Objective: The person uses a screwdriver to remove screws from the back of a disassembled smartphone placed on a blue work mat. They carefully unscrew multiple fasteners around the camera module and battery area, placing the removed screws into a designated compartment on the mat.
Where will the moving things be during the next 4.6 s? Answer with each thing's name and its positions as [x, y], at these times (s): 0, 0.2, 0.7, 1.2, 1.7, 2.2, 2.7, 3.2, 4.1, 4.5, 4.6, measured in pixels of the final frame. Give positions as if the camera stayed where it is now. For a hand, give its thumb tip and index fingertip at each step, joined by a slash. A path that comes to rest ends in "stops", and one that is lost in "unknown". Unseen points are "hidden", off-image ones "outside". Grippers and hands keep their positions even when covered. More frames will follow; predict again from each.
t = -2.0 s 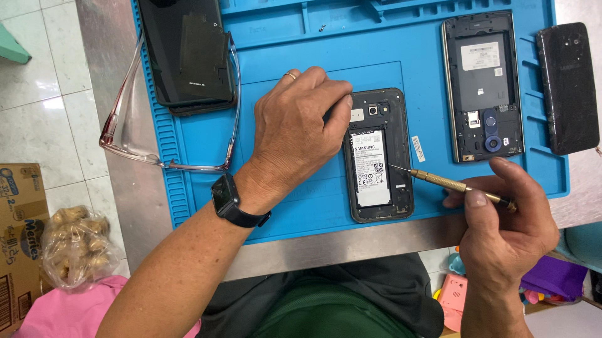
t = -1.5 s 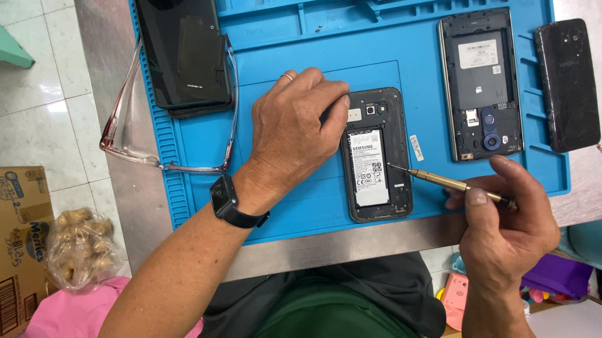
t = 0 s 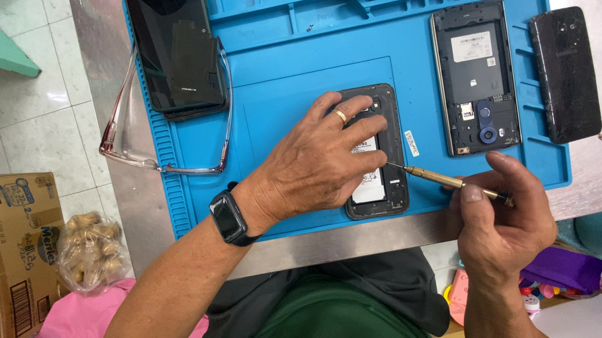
gold precision screwdriver: [450, 181] [449, 181] [459, 178] [462, 189] [468, 146] [418, 150] [406, 149] [405, 149] [394, 161] [390, 166] [389, 161]
left hand: [361, 155]/[373, 160] [362, 154]/[369, 159] [356, 159]/[378, 162] [350, 159]/[377, 160] [353, 150]/[374, 152] [353, 151]/[376, 147] [353, 146]/[372, 147] [356, 149]/[375, 148] [344, 148]/[370, 154] [348, 142]/[374, 134] [335, 124]/[357, 115]
right hand: [473, 185]/[494, 158] [473, 186]/[495, 158] [486, 185]/[509, 156] [502, 186]/[519, 161] [516, 127]/[507, 97] [445, 109]/[420, 116] [424, 118]/[400, 123] [423, 110]/[399, 123] [401, 157]/[340, 129] [408, 139]/[368, 126] [389, 138]/[380, 110]

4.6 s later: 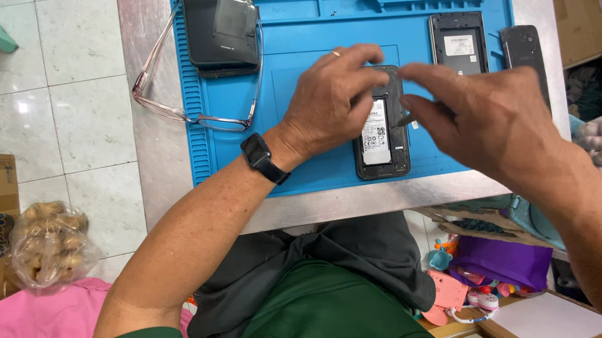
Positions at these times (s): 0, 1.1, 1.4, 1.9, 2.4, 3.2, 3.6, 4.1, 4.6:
right hand: [408, 100]/[404, 75] [421, 108]/[391, 105] [418, 105]/[401, 84] [418, 103]/[403, 68] [422, 93]/[390, 82] [414, 111]/[400, 79] [413, 110]/[397, 87] [421, 121]/[390, 105] [428, 101]/[396, 102]

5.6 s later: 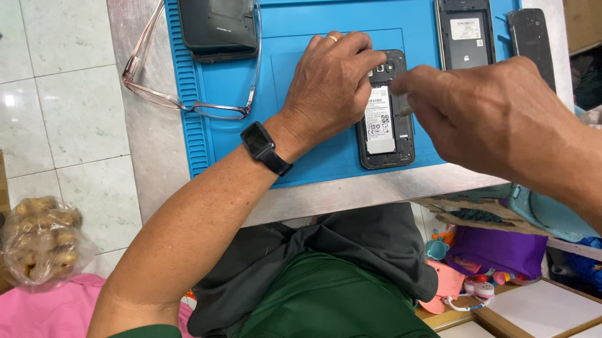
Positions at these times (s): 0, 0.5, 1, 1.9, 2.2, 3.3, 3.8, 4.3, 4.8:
gold precision screwdriver: [407, 110] [412, 107] [519, 103] [498, 143] [495, 134] [512, 108] [524, 104] outside outside
left hand: [356, 75]/[378, 63] [354, 74]/[379, 61] [362, 64]/[381, 47] [349, 51]/[373, 41] [351, 49]/[369, 41] [355, 50]/[373, 49] [358, 56]/[373, 51] [366, 59]/[372, 49] [357, 58]/[371, 47]
right hand: [420, 93]/[397, 86] [436, 88]/[403, 82] [570, 119]/[551, 106] [534, 149]/[505, 156] [529, 146]/[498, 154] [552, 115]/[545, 91] [563, 96]/[561, 90] outside outside

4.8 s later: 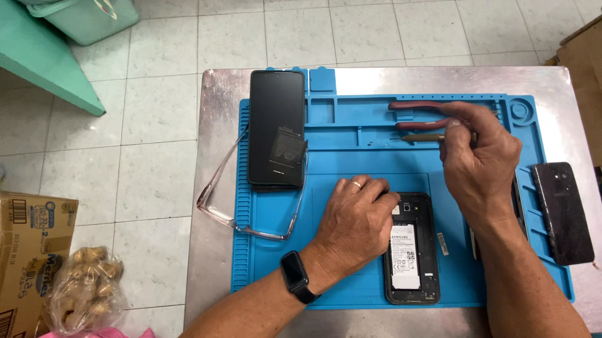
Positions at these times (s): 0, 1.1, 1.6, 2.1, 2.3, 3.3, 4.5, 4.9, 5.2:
gold precision screwdriver: [433, 138] [442, 134] [482, 228] [484, 336] [472, 328] [467, 322] stops
left hand: [383, 205]/[395, 197] [389, 205]/[396, 199] [388, 213]/[394, 204] [383, 203]/[394, 202] [383, 201]/[393, 200] [383, 201]/[394, 199] [398, 214]/[405, 207] [409, 279]/[418, 269] [410, 282]/[415, 273]
right hand: [457, 124]/[442, 109] [466, 119]/[452, 107] [516, 230]/[513, 204] [523, 335]/[526, 320] [506, 329]/[504, 316] [494, 323]/[491, 308] [484, 314]/[473, 297] [489, 317]/[479, 296] [489, 320]/[481, 301]

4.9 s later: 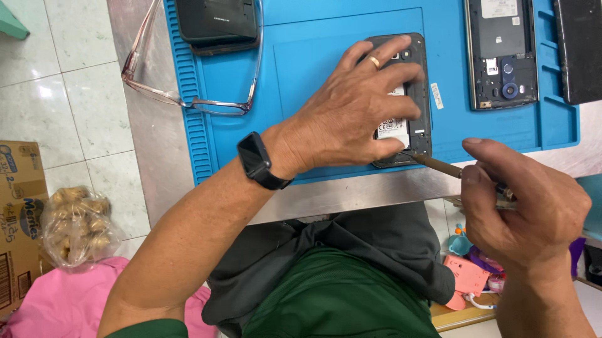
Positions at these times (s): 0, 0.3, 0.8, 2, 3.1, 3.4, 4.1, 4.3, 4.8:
gold precision screwdriver: [453, 171] [455, 173] [458, 175] [456, 171] [454, 173] [452, 175] [433, 155] [419, 152] [411, 153]
left hand: [396, 140]/[406, 126] [397, 144]/[403, 132] [393, 144]/[402, 132] [395, 142]/[402, 129] [397, 143]/[404, 127] [397, 144]/[404, 128] [389, 122]/[406, 121] [383, 90]/[399, 78] [372, 77]/[387, 59]
right hand: [484, 165]/[475, 144] [484, 167]/[477, 148] [488, 169]/[482, 152] [488, 161]/[473, 145] [485, 166]/[474, 151] [482, 168]/[470, 152] [451, 146]/[424, 110] [424, 139]/[423, 98] [417, 132]/[400, 120]

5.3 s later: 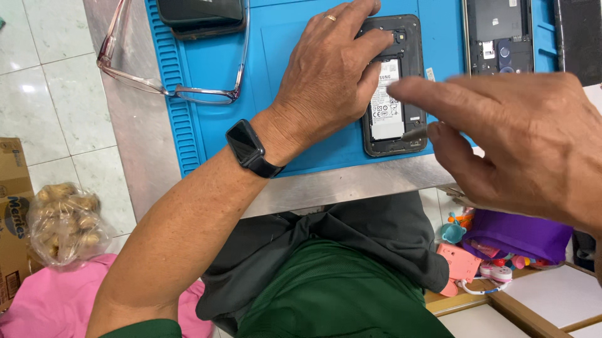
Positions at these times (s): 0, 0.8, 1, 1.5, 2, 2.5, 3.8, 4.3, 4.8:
gold precision screwdriver: [420, 132] [443, 125] [413, 138] [417, 136] [410, 139] [568, 116] hidden outside outside
left hand: [370, 60]/[385, 39] [368, 60]/[382, 39] [368, 59]/[381, 43] [370, 60]/[384, 40] [370, 61]/[384, 41] [375, 55]/[387, 38] [371, 50]/[376, 20] stops
right hand: [448, 117]/[399, 90] [410, 133]/[403, 88] [421, 116]/[404, 108] [412, 132]/[392, 103] [427, 123]/[409, 120] outside/[571, 111] outside outside outside

